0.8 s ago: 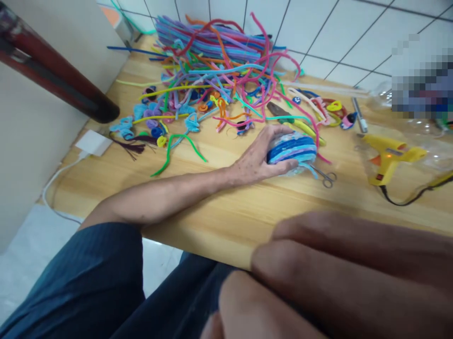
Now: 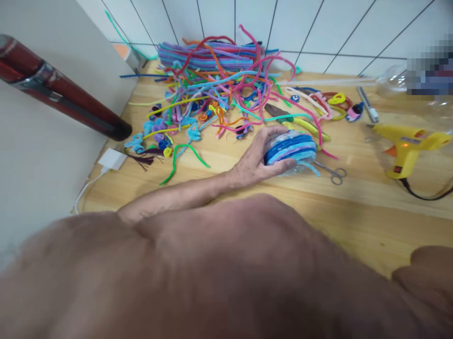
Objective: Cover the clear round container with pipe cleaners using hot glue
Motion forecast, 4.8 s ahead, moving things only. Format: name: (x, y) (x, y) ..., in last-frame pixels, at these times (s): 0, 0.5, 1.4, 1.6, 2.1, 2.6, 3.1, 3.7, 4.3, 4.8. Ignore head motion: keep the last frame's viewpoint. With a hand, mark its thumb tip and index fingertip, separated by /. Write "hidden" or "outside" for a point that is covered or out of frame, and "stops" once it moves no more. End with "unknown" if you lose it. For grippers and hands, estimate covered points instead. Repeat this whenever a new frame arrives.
left hand: (298, 166)/(289, 133) (295, 165)/(288, 134) (294, 164)/(286, 134) (294, 164)/(286, 134) (292, 166)/(287, 134) (293, 169)/(292, 135) (294, 170)/(294, 138) (298, 171)/(290, 138) (290, 180)/(296, 129) (291, 175)/(298, 135)

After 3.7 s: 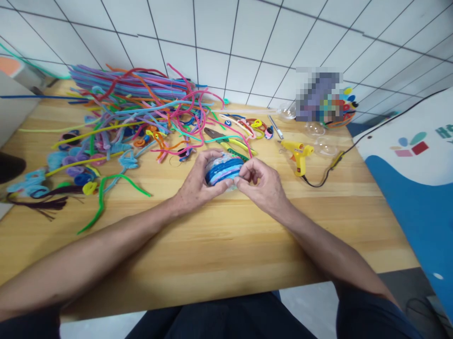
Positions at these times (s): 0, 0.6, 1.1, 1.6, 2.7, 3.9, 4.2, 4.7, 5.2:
left hand: (233, 184)/(222, 158) (230, 193)/(225, 150) (229, 189)/(228, 154) (230, 188)/(227, 154) (230, 182)/(220, 156) (229, 177)/(221, 155) stops
right hand: (235, 179)/(242, 177) (235, 171)/(246, 169) (234, 173)/(245, 170) (232, 174)/(244, 170) (232, 175)/(244, 167) (232, 176)/(238, 174) (234, 176)/(241, 173) stops

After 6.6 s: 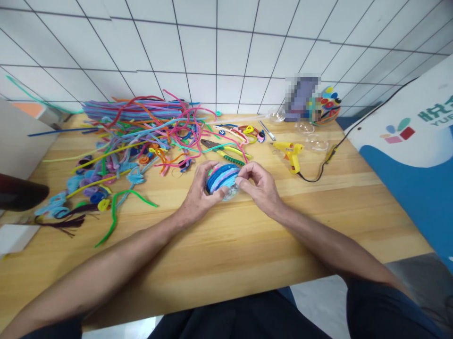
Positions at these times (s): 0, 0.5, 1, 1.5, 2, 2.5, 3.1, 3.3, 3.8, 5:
yellow hot glue gun: (290, 153) (290, 153) (290, 153) (290, 153) (290, 153) (290, 153) (290, 150) (292, 147) (266, 180) (263, 184)
right hand: (236, 179)/(240, 178) (235, 178)/(240, 179) (234, 181)/(238, 177) (233, 183)/(237, 176) (234, 186)/(238, 175) (250, 164)/(258, 171) (284, 158)/(291, 156) (285, 153)/(287, 152) (259, 189)/(261, 190) (257, 194)/(254, 191)

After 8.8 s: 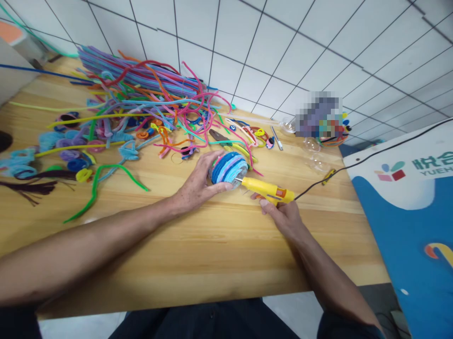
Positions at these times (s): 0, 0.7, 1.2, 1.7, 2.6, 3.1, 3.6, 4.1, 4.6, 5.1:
yellow hot glue gun: (269, 191) (262, 200) (261, 200) (262, 198) (263, 194) (264, 197) (264, 198) (265, 196) (260, 201) (261, 201)
right hand: (258, 199)/(251, 197) (261, 202)/(255, 189) (261, 202)/(255, 189) (260, 201)/(253, 189) (263, 198)/(256, 186) (262, 201)/(258, 190) (262, 200)/(258, 189) (262, 200)/(259, 188) (259, 203)/(255, 194) (259, 203)/(254, 192)

